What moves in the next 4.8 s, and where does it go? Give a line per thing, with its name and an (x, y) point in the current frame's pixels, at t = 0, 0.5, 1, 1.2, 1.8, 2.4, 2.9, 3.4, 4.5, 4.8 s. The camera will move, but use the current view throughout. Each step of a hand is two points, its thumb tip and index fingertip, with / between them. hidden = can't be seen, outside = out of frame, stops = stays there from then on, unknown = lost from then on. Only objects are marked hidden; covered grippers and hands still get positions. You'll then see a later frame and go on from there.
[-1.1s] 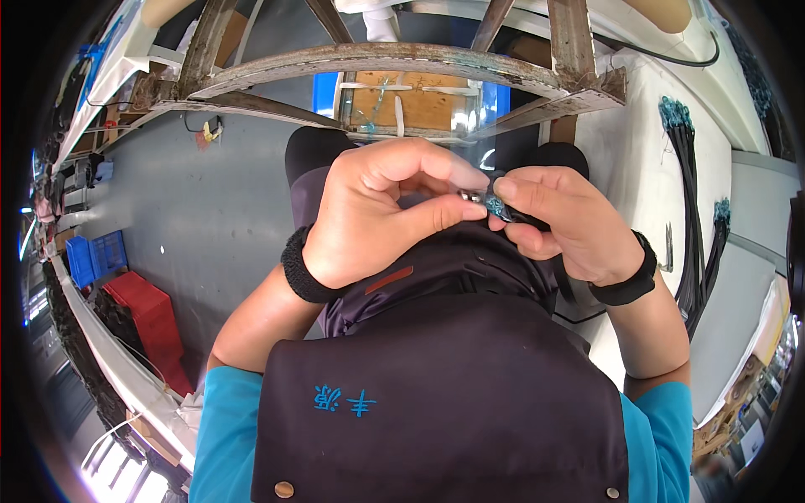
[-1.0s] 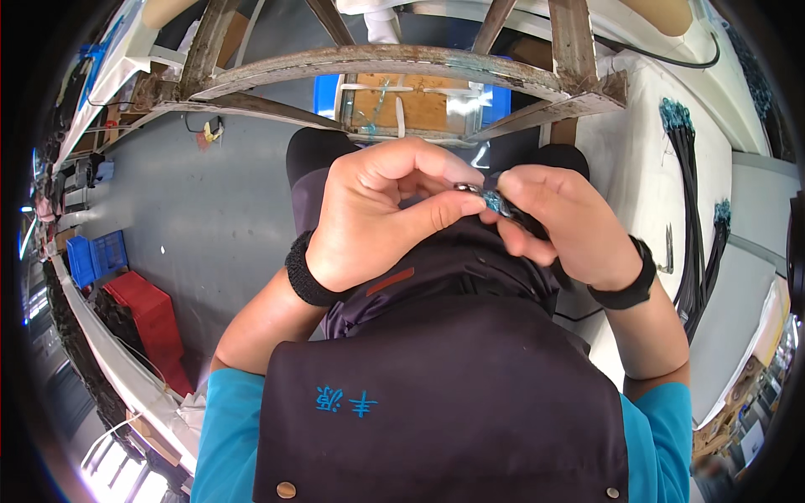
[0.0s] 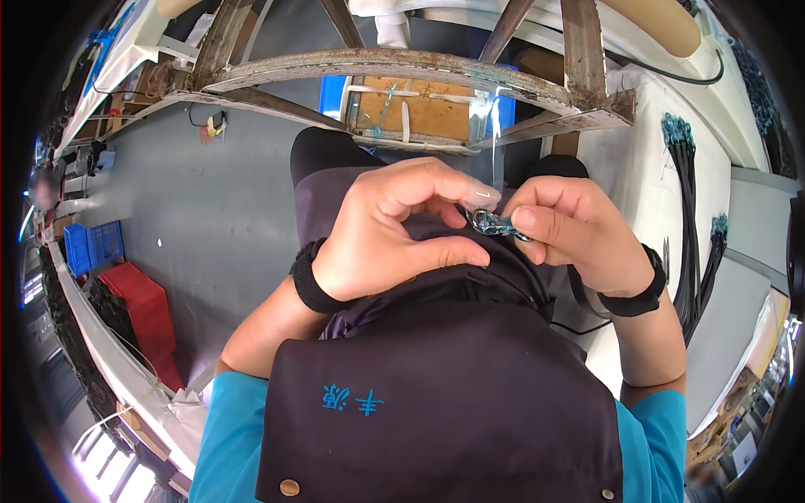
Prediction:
black strap with blue-wrapped clasp: (518, 234) (506, 245) (546, 255) (547, 260) (506, 259) (605, 280) (560, 259) (607, 269) (751, 292) (766, 233)
metal thread snips: (665, 258) (665, 258) (675, 254) (656, 212) (457, 195) (668, 217) (671, 225) stops
left hand: (477, 246)/(483, 204) (418, 200)/(420, 191) (435, 231)/(436, 204) (438, 225)/(440, 203) (441, 236)/(444, 210) (486, 244)/(492, 224) (532, 270)/(537, 246) (489, 182)/(475, 210) (539, 201)/(547, 211) (485, 199)/(493, 201)
right hand: (521, 210)/(510, 232) (502, 272)/(497, 282) (672, 266)/(677, 263) (646, 229)/(645, 223) (486, 194)/(480, 218) (666, 218)/(677, 217) (543, 276)/(539, 260) (619, 307)/(625, 281) (752, 256)/(758, 249) (744, 189)/(752, 175)

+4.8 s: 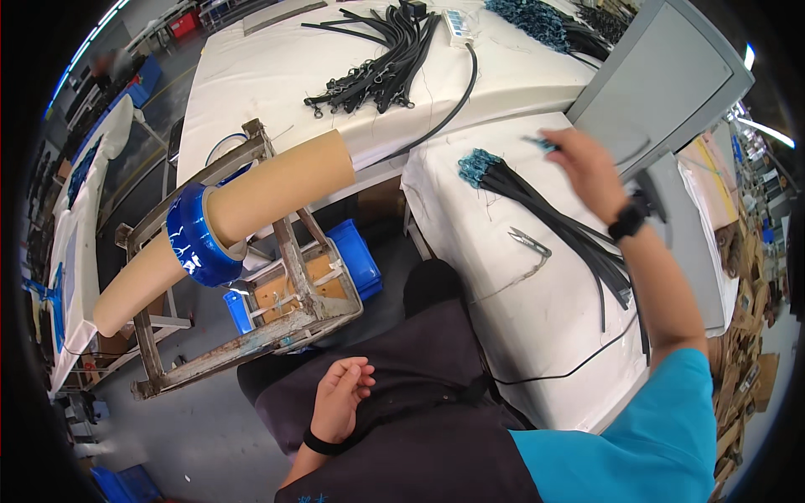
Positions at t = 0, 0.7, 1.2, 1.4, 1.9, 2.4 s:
large bundle of black straps with blue tips: (551, 216) (570, 217) (561, 213) (543, 210) (563, 228) (642, 56)
left hand: (352, 366)/(362, 362) (348, 372)/(355, 365) (305, 397)/(314, 382) (232, 424)/(268, 391) (137, 154)/(179, 167) unknown
right hand: (550, 157)/(546, 136) (492, 187)/(511, 154) (503, 185)/(506, 177) (507, 187)/(514, 186) (521, 181)/(523, 177) outside/(665, 4)

